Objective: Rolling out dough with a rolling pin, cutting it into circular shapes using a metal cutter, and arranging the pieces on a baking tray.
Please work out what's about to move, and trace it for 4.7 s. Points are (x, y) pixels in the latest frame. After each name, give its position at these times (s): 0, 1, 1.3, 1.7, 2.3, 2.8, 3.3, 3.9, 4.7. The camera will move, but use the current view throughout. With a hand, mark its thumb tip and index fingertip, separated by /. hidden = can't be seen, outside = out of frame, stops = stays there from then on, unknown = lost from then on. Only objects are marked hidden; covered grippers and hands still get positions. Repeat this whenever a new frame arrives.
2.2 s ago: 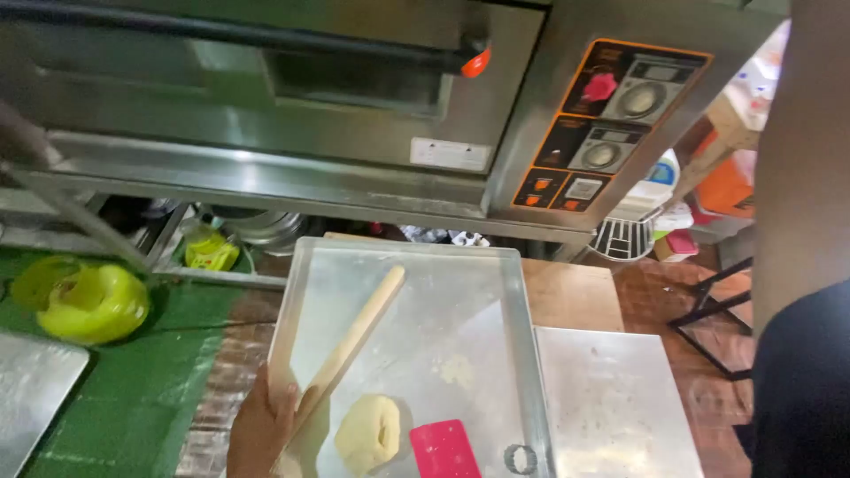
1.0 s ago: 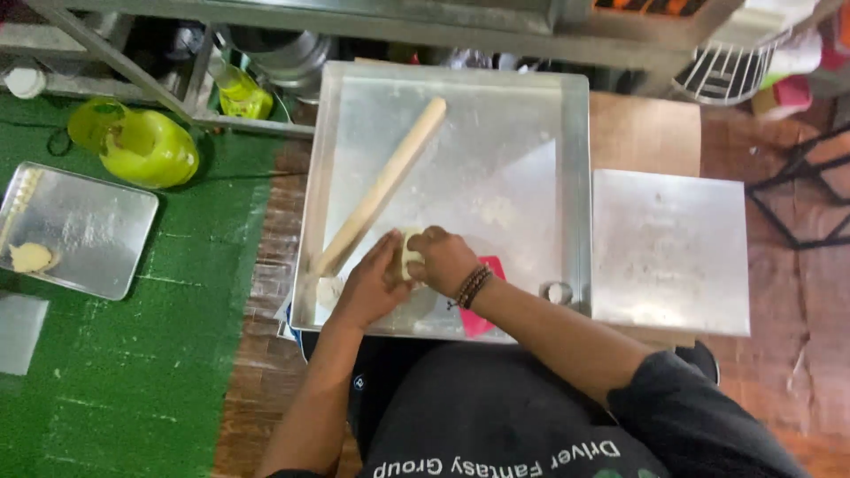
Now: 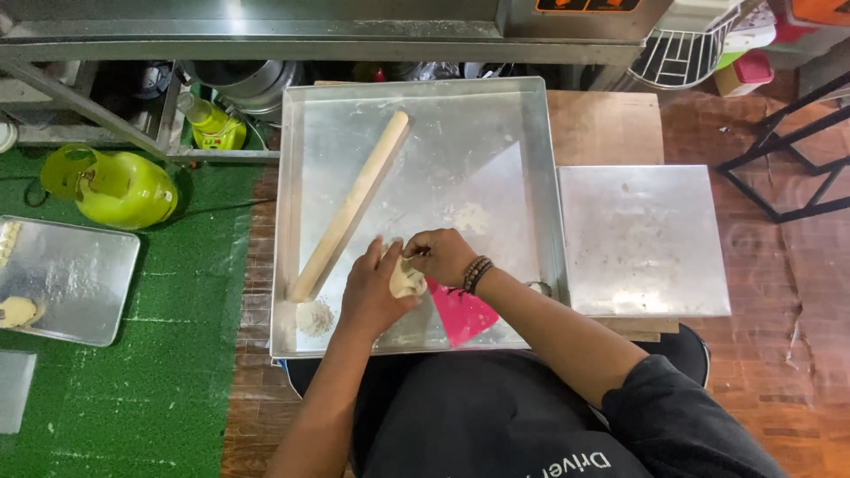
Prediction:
wooden rolling pin: (349, 206) (349, 206) (349, 206) (349, 206) (349, 206) (349, 206) (357, 200) (338, 181) (283, 212)
large dough lump: (405, 276) (404, 273) (400, 273) (392, 283) (391, 269) (386, 268) (372, 280) stops
small dough piece: hidden hidden hidden hidden hidden (436, 276) (490, 258) (481, 255) (481, 255)
pink dough scraper: (461, 312) (461, 312) (461, 312) (461, 312) (461, 312) (461, 312) (461, 312) (447, 302) (593, 243)
left hand: (420, 303)/(399, 244) (402, 287)/(401, 260) (393, 284)/(390, 257) (397, 307)/(391, 256) (392, 291)/(396, 273) (392, 288)/(388, 250) (323, 270)/(320, 242) (323, 264)/(313, 259) (296, 307)/(288, 311)
right hand: (414, 264)/(408, 255) (425, 275)/(418, 269) (419, 286)/(412, 266) (397, 292)/(395, 272) (396, 290)/(393, 277) (425, 281)/(425, 271) (489, 260)/(490, 247) (446, 327)/(464, 256) (616, 229)/(626, 214)

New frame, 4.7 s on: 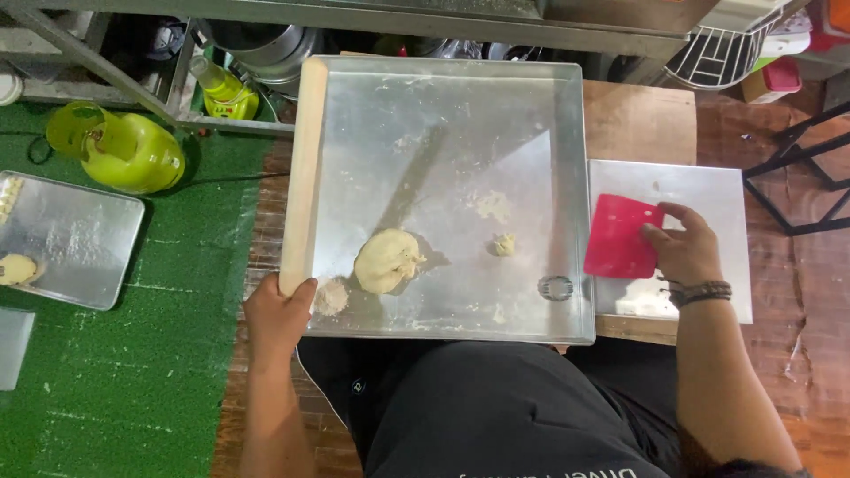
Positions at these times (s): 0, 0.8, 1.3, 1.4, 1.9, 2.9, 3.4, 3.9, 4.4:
wooden rolling pin: (303, 183) (296, 196) (281, 191) (282, 189) (302, 191) (325, 187) (477, 216) (523, 235) (518, 252)
large dough lump: (388, 260) (384, 229) (690, 219) (678, 227) (685, 232) stops
left hand: (312, 283)/(303, 286) (317, 291)/(307, 289) (303, 285)/(297, 284) (303, 284)/(296, 284) (308, 283)/(301, 289) (334, 291)/(331, 293) (415, 294)/(407, 278) (435, 276)/(429, 272) (421, 266)/(417, 268)
right hand: (647, 225)/(657, 210) (385, 244)/(389, 207) (666, 224)/(706, 202) (658, 233)/(700, 208) (391, 304)/(379, 298) (352, 265)/(344, 259) (421, 260)/(432, 255) (451, 255)/(459, 252) (465, 258)/(468, 249)

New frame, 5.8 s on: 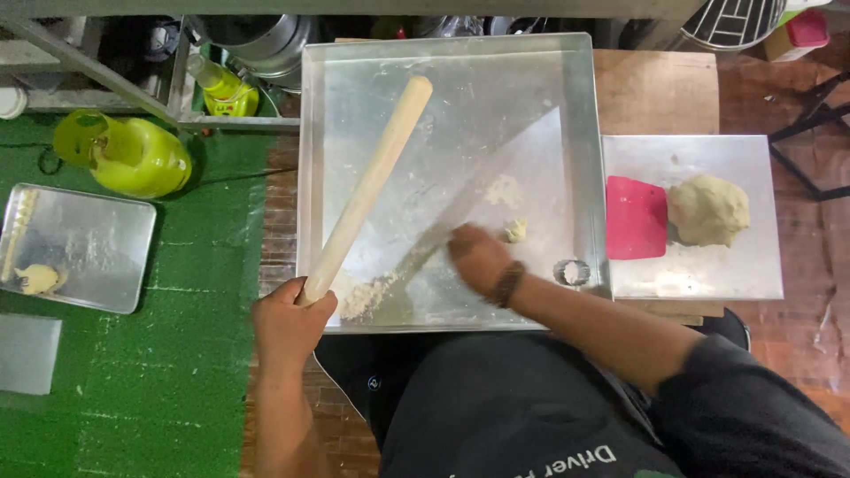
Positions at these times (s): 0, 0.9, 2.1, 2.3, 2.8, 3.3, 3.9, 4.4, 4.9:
wooden rolling pin: (364, 197) (424, 204) (510, 250) (491, 258) (419, 183) (368, 156) (381, 166) stops
small dough piece: (514, 231) (532, 236) hidden hidden hidden (506, 254) hidden hidden hidden
left hand: (327, 299)/(319, 290) (371, 290)/(363, 282) (431, 292)/(423, 276) (419, 289)/(414, 271) (388, 265)/(368, 256) (347, 221)/(331, 210) (454, 206)/(450, 180) (568, 279)/(564, 178) (611, 332)/(611, 210)
right hand: (455, 248)/(452, 244) (531, 247)/(530, 226) (540, 250)/(539, 229) (523, 258)/(523, 243) (493, 263)/(490, 247) (498, 267)/(498, 245) (483, 244)/(480, 238) (550, 237)/(522, 199) (592, 243)/(564, 191)

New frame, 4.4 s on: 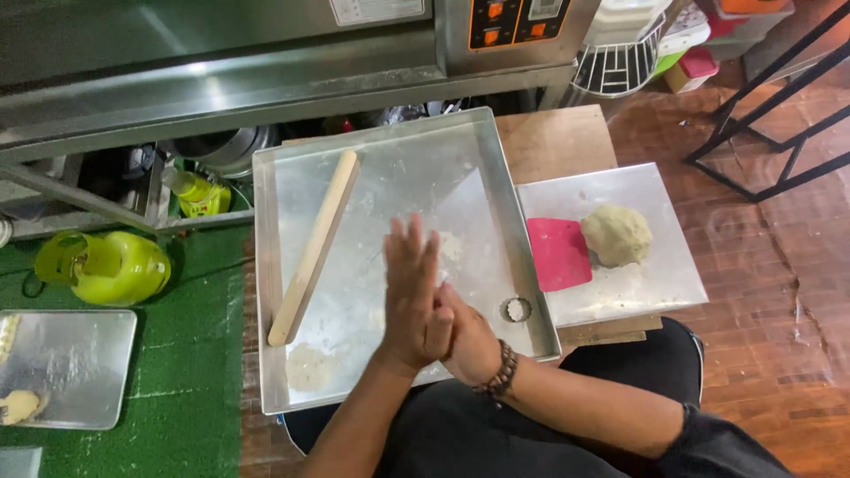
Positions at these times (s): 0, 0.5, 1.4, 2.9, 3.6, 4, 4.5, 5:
left hand: (460, 321)/(444, 239) (508, 362)/(486, 258) (491, 330)/(468, 242) (511, 368)/(498, 269) (484, 328)/(464, 250) (496, 336)/(471, 252) (504, 368)/(498, 274) (497, 334)/(467, 248)
right hand: (457, 286)/(435, 258) (489, 287)/(463, 246) (483, 330)/(459, 277) (427, 318)/(438, 294) (464, 342)/(444, 295) (470, 329)/(443, 291) (457, 335)/(425, 302) (458, 326)/(423, 299)

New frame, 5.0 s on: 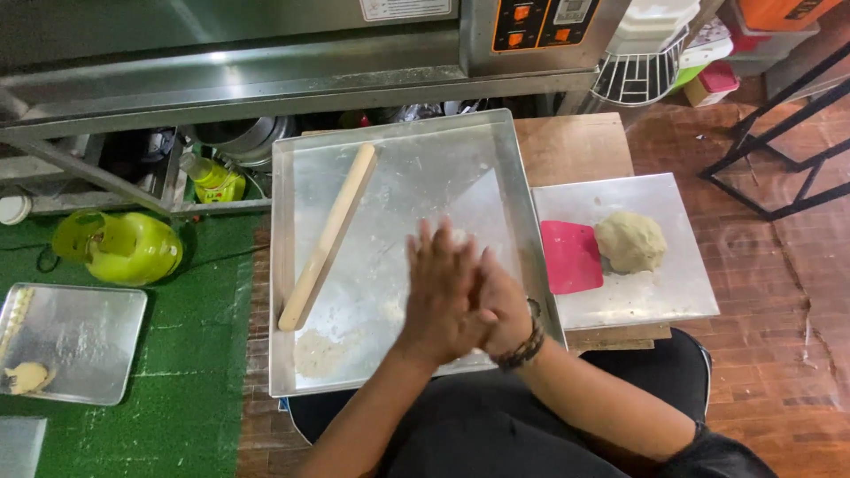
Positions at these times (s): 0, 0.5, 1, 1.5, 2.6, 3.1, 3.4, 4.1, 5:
left hand: (504, 328)/(479, 243) (524, 351)/(516, 264) (489, 304)/(463, 228) (498, 308)/(483, 237) (490, 321)/(470, 237) (529, 342)/(500, 252) (519, 347)/(498, 259) (528, 340)/(497, 254) (497, 320)/(470, 241)
right hand: (466, 320)/(432, 292) (461, 308)/(425, 285) (456, 292)/(442, 283) (529, 334)/(509, 252) (485, 285)/(449, 245) (464, 300)/(442, 277) (490, 342)/(471, 243) (516, 305)/(509, 229) (464, 255)/(430, 269)

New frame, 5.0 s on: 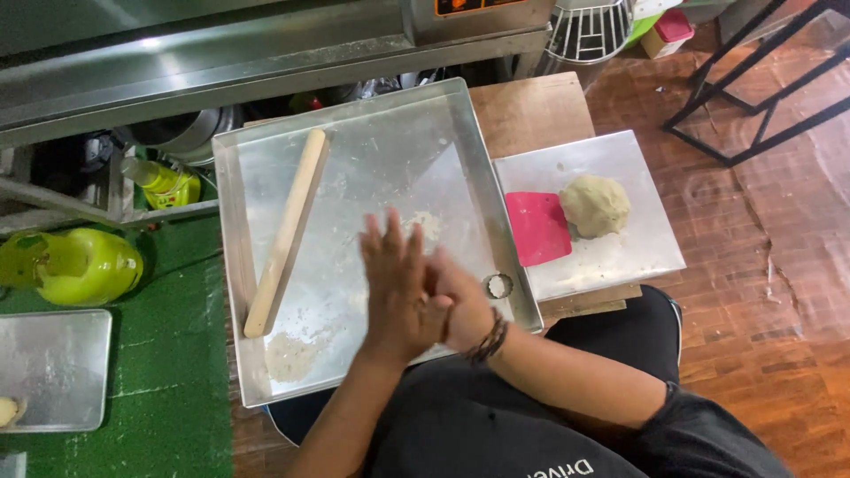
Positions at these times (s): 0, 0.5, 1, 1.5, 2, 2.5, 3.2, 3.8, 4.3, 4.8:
small dough piece: hidden hidden hidden hidden hidden hidden hidden hidden (443, 250) (407, 267)
left hand: (461, 308)/(424, 228) (486, 338)/(463, 247) (460, 300)/(421, 225) (483, 326)/(456, 242) (449, 297)/(423, 230) (474, 322)/(445, 245) (462, 308)/(431, 235) (449, 293)/(414, 224) (317, 251)/(284, 230) (291, 273)/(269, 250)
right hand: (423, 242)/(390, 260) (427, 252)/(392, 261) (428, 275)/(393, 273) (424, 249)/(381, 249) (409, 264)/(366, 251) (465, 219)/(419, 210) (446, 227)/(403, 218) (426, 248)/(389, 240) (432, 257)/(433, 239) (408, 275)/(405, 260)

